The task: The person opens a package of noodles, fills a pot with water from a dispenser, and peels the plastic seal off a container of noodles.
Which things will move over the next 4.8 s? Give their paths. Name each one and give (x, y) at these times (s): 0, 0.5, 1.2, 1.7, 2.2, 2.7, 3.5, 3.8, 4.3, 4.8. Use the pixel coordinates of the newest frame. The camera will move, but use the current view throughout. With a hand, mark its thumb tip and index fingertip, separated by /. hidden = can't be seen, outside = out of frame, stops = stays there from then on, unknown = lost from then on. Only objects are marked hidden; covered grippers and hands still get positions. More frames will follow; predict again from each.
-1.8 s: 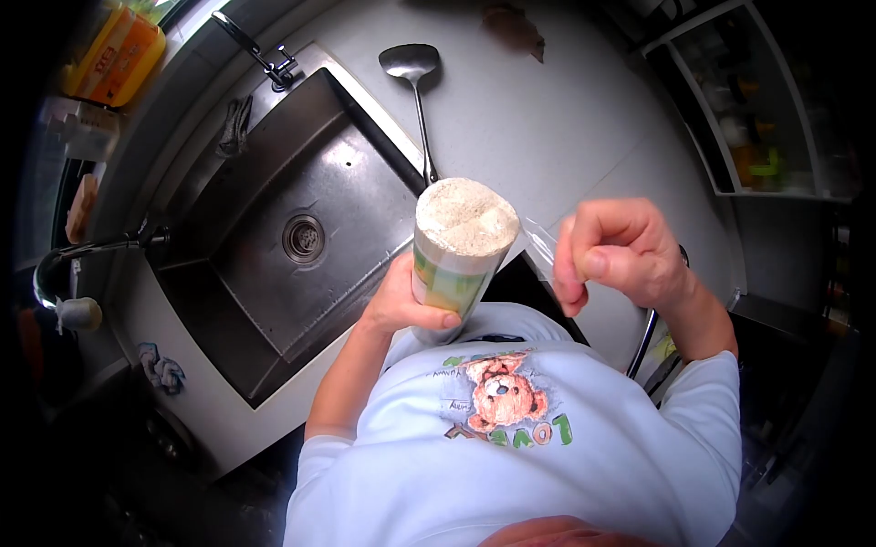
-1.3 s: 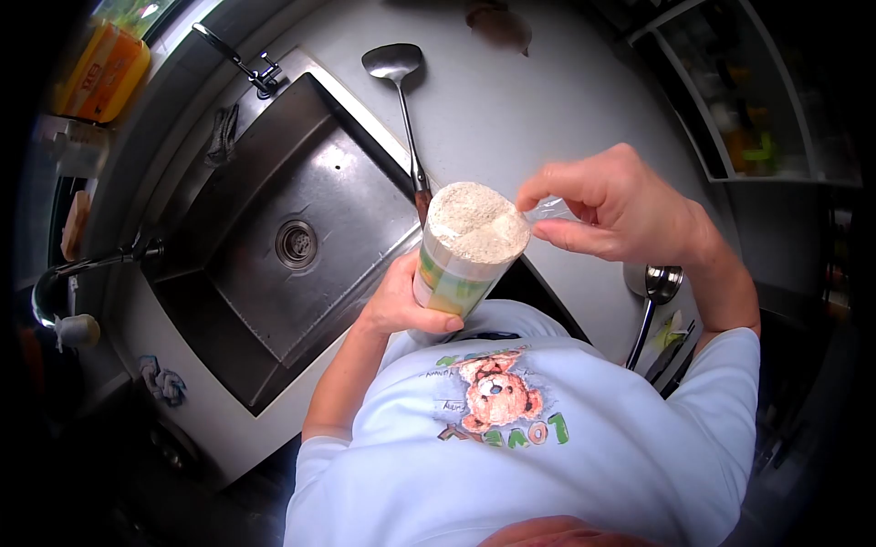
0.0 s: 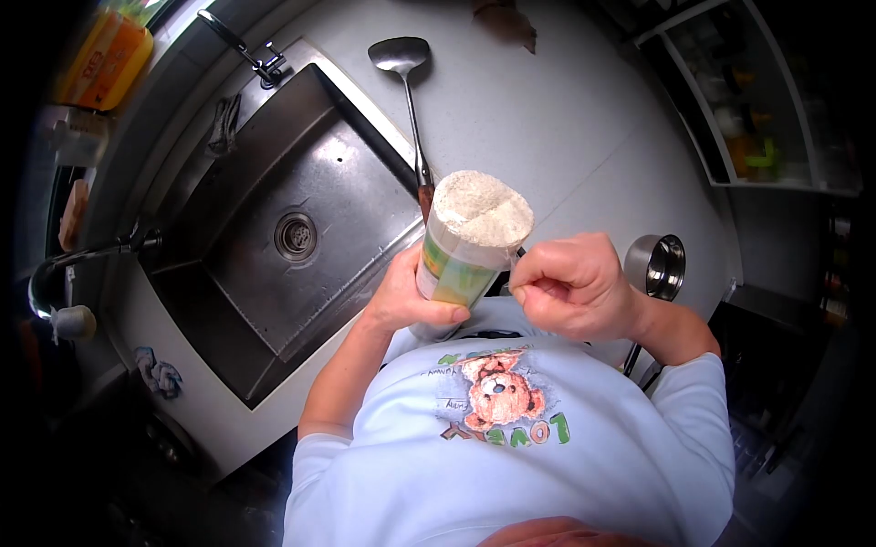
cylindrical noodle pack with green and white label: (464, 254) (469, 248) (481, 259) (488, 264) (472, 264) (468, 257) (473, 259) (472, 260) (503, 295) (481, 265)
clear plastic wrapper: (515, 271) (493, 292) (522, 273) (531, 278) (505, 274) (496, 271) (504, 271) (503, 270) (528, 326) (506, 281)
left hand: (464, 314)/(469, 245) (475, 302)/(469, 242) (482, 316)/(471, 249) (489, 319)/(474, 251) (463, 317)/(475, 248) (460, 314)/(476, 247) (465, 316)/(479, 247) (464, 313)/(478, 250) (478, 343)/(502, 276) (469, 322)/(486, 256)
right hand: (525, 292)/(525, 298) (504, 313)/(505, 314) (555, 222)/(550, 213) (545, 229)/(548, 229) (540, 210)/(534, 197) (523, 218)/(533, 207) (521, 211)/(527, 197) (513, 206)/(517, 195) (534, 180)/(526, 171) (539, 219)/(548, 211)

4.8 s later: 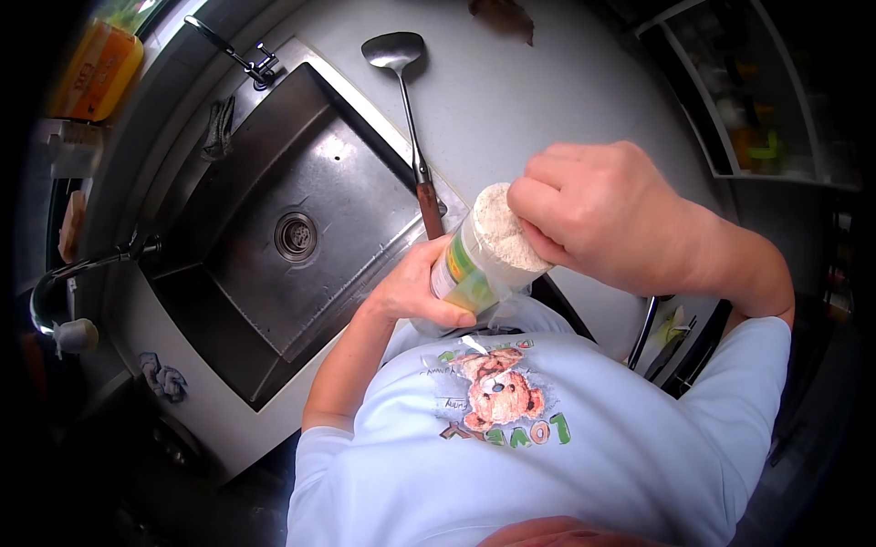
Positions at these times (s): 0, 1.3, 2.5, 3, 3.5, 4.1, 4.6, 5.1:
cylindrical noodle pack with green and white label: (482, 264) (446, 257) (447, 242) (447, 241) (455, 247) stops
clear plastic wrapper: (506, 284) (530, 219) (572, 239) (576, 248) (568, 238) (572, 231) (579, 245) (515, 230)
left hand: (470, 323)/(487, 255) (443, 316)/(459, 236) (451, 301)/(456, 235) (449, 295)/(454, 236) (457, 303)/(466, 237) (461, 302)/(467, 234) (460, 296)/(465, 233) (461, 292)/(463, 234)
right hand: (539, 219)/(548, 212) (557, 201)/(570, 210) (566, 232)/(570, 223) (559, 250)/(552, 229) (519, 204)/(514, 192) (522, 207)/(534, 207) (524, 209)/(545, 216) (516, 199)/(529, 199)

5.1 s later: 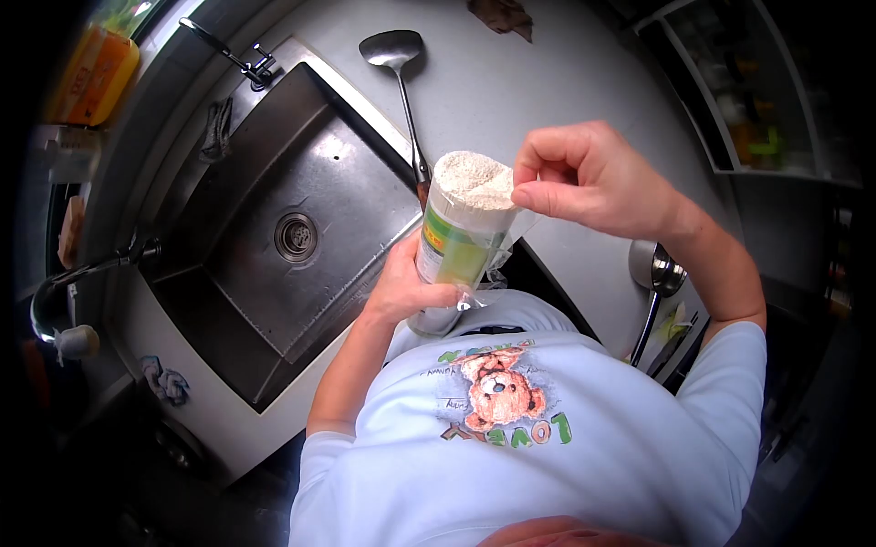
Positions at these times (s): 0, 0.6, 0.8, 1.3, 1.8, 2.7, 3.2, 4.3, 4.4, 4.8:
cylindrical noodle pack with green and white label: (460, 241) (462, 237) (467, 238) (486, 236) (518, 258) (449, 231) (462, 234) (481, 231) stops
clear plastic wrapper: (517, 230) (494, 272) (510, 280) (481, 174) (464, 79) (538, 271) (535, 292) (565, 281) (555, 287) hidden
left hand: (464, 291)/(464, 233) (477, 286)/(460, 234) (486, 286)/(463, 233) (493, 289)/(471, 234) (515, 313)/(500, 245) (470, 263)/(455, 220) (484, 266)/(463, 227) (503, 259)/(479, 225) stops
right hand: (518, 198)/(531, 198) (497, 258)/(510, 260) (492, 256)/(502, 259) (442, 131)/(459, 148) (419, 37)/(443, 56) (524, 210)/(513, 224) (507, 242)/(515, 266) (560, 248)/(584, 253) (542, 251)/(555, 247) (510, 222)/(529, 207)

